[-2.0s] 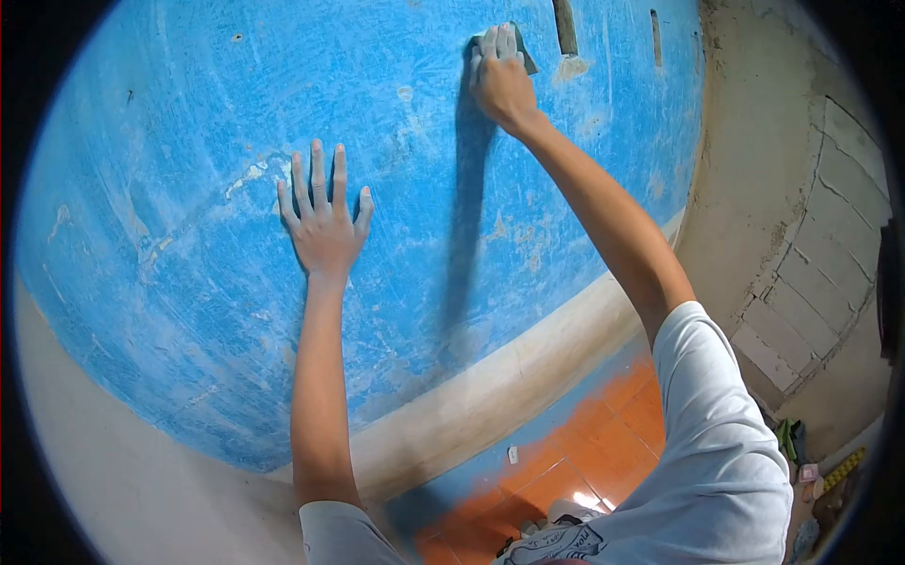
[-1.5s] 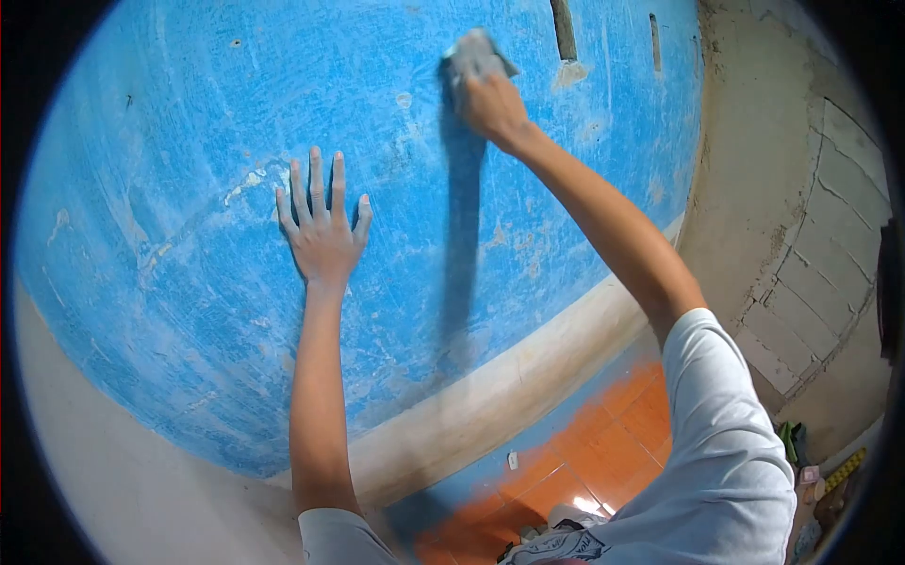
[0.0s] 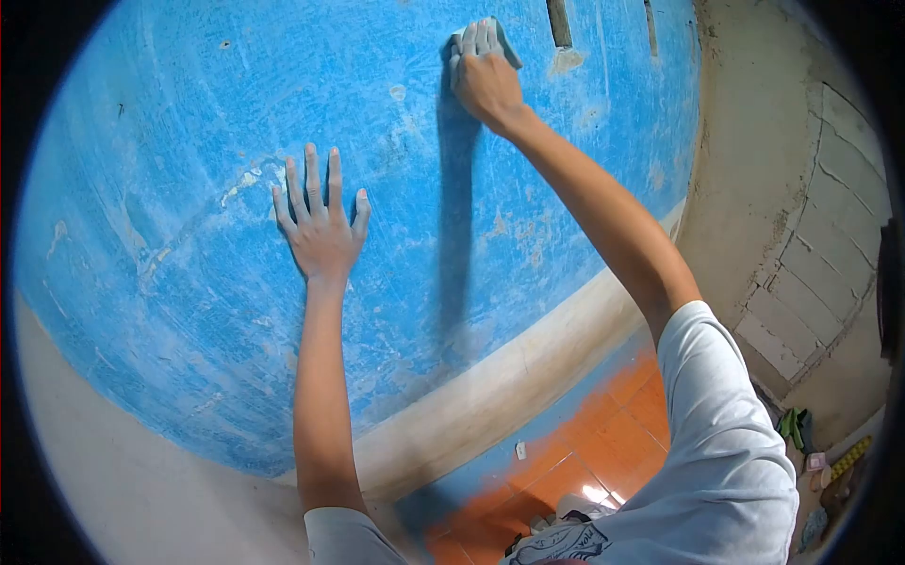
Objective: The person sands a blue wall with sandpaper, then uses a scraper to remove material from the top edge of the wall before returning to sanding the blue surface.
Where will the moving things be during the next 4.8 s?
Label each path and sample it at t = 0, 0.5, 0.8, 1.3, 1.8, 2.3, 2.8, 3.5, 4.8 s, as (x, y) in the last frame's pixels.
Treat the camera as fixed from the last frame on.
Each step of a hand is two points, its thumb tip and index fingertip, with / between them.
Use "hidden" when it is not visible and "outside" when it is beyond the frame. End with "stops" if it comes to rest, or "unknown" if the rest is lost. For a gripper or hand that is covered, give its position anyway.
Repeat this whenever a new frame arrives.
folded sandpaper sheet: (486, 45) (479, 52) (471, 54) (464, 58) (489, 48) (480, 53) (475, 58) (496, 49) (468, 70)
right hand: (452, 58)/(465, 35) (451, 69)/(459, 38) (447, 70)/(457, 40) (439, 64)/(447, 38) (455, 60)/(466, 30) (462, 68)/(470, 40) (449, 75)/(452, 45) (476, 63)/(481, 34) (449, 86)/(455, 55)

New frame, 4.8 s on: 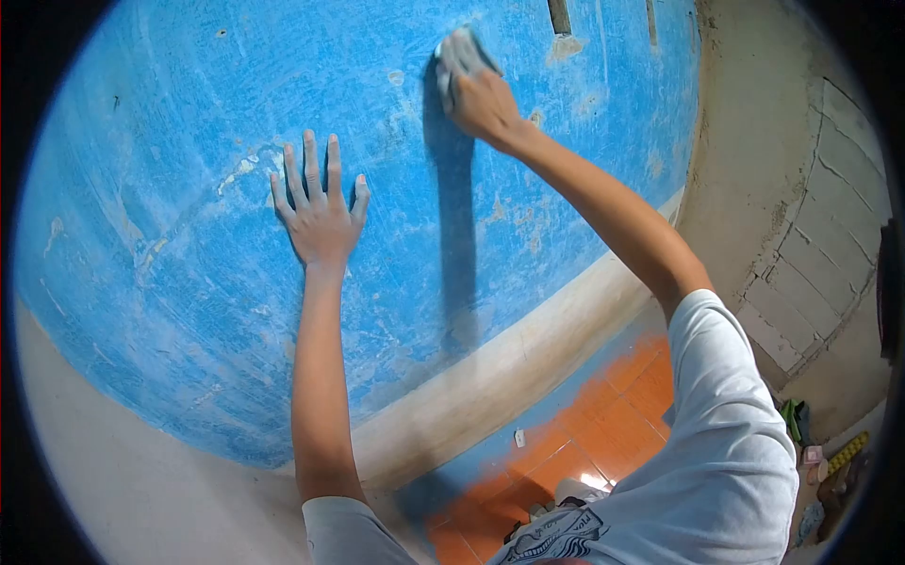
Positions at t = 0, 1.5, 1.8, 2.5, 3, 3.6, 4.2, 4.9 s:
folded sandpaper sheet: (467, 55) (473, 62) (479, 57) (476, 47) (509, 40) (513, 17) outside outside
right hand: (448, 72)/(454, 41) (457, 86)/(455, 52) (465, 76)/(469, 42) (452, 74)/(452, 45) (483, 43)/(493, 16) (482, 38)/(487, 4) outside outside

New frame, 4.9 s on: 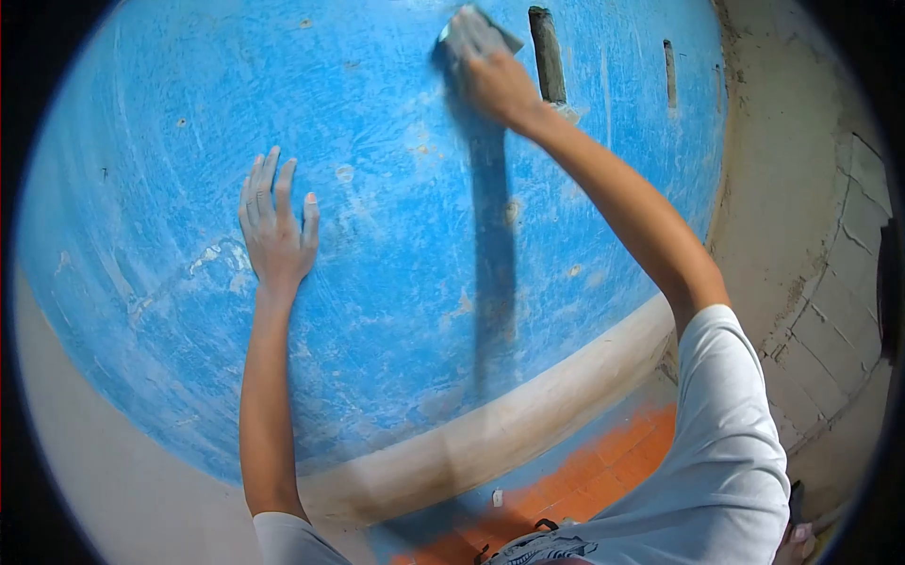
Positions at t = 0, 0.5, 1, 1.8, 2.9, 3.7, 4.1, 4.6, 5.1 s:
folded sandpaper sheet: (481, 32) (476, 34) (493, 20) (465, 18) outside (467, 40) (514, 402) (627, 439) (634, 410)
right hand: (453, 58)/(455, 27) (451, 48)/(455, 16) (467, 40)/(473, 8) (436, 39)/(445, 8) outside (427, 54)/(442, 19) (523, 397)/(520, 385) (637, 429)/(643, 412) (653, 389)/(649, 369)

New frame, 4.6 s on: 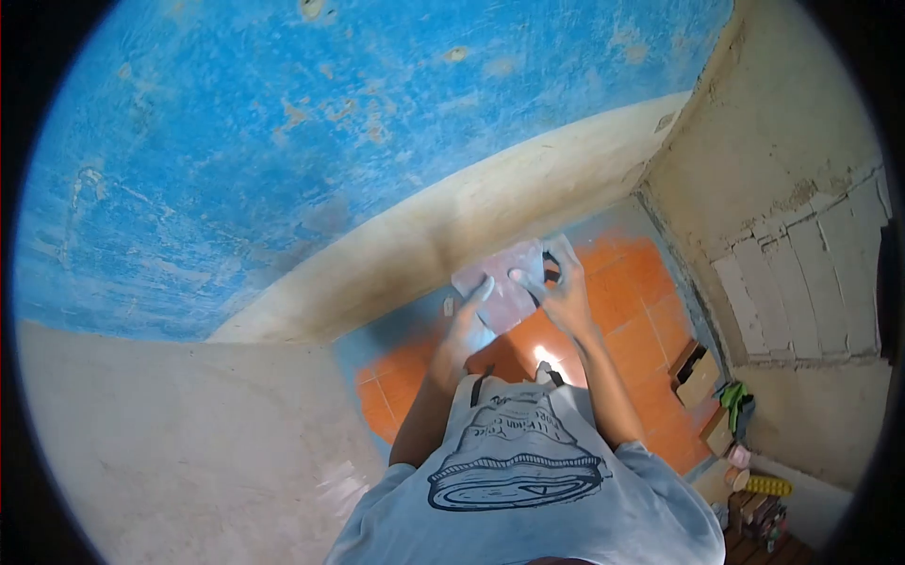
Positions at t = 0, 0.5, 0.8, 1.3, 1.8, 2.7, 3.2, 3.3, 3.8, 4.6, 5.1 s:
folded sandpaper sheet: (501, 282) (529, 242) (453, 149) outside hidden hidden hidden hidden hidden hidden hidden
left hand: (485, 282)/(507, 268) (535, 242)/(532, 234) (455, 147)/(451, 147) unknown
right hand: (515, 273)/(531, 251) (561, 220)/(561, 192) (586, 32)/outside unknown

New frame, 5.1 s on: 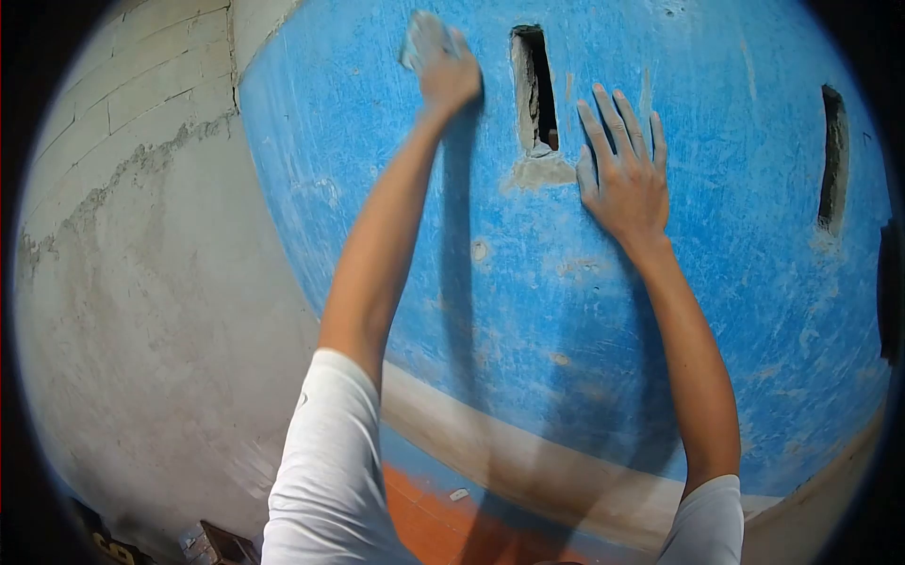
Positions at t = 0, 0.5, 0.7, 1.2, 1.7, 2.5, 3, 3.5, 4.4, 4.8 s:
folded sandpaper sheet: (423, 42) (407, 31) (432, 55) (405, 35) (416, 39) (420, 37) (453, 76) (415, 29) (408, 28) (415, 25)
left hand: (457, 31)/(424, 11) (443, 15)/outside (470, 52)/(439, 28) (441, 23)/(421, 9) (453, 26)/(419, 11) (453, 26)/(425, 11) (492, 84)/(461, 47) (438, 12)/outside (444, 10)/outside (462, 18)/(433, 4)

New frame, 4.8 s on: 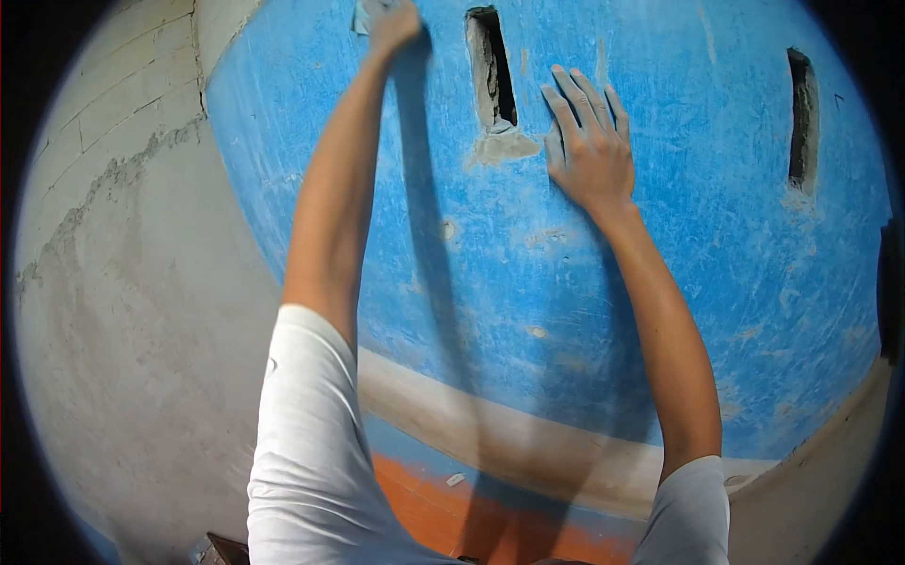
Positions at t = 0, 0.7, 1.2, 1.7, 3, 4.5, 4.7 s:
folded sandpaper sheet: (373, 16) (386, 25) (368, 15) (391, 29) (389, 42) (367, 18) (401, 54)
left hand: (419, 5)/outside (423, 10)/outside (419, 9)/outside (422, 8)/outside (424, 28)/(401, 15) (402, 8)/(378, 2) (431, 49)/(405, 28)
right hand: (559, 127)/(549, 88) (556, 131)/(544, 96) (556, 132)/(547, 95) (554, 133)/(545, 98) (554, 135)/(544, 97) (548, 135)/(546, 105) (545, 135)/(544, 106)

